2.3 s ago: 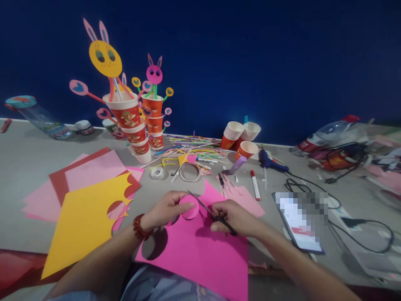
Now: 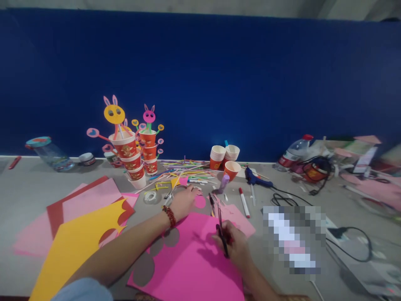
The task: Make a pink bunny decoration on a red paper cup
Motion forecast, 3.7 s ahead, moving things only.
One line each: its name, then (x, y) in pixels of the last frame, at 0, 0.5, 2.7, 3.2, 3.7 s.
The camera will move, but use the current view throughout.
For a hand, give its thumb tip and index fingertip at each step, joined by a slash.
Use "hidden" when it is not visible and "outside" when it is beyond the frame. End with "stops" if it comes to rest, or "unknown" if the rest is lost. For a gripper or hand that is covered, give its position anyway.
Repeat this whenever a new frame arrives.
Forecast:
black-handled scissors: (221, 228) (221, 226) (226, 220) (225, 218) (226, 221)
left hand: (195, 200)/(200, 193) (181, 217)/(185, 215) (184, 182)/(185, 180) (185, 169)/(184, 170) (183, 171)/(179, 173)
right hand: (211, 236)/(221, 236) (211, 231)/(220, 234) (217, 221)/(222, 216) stops

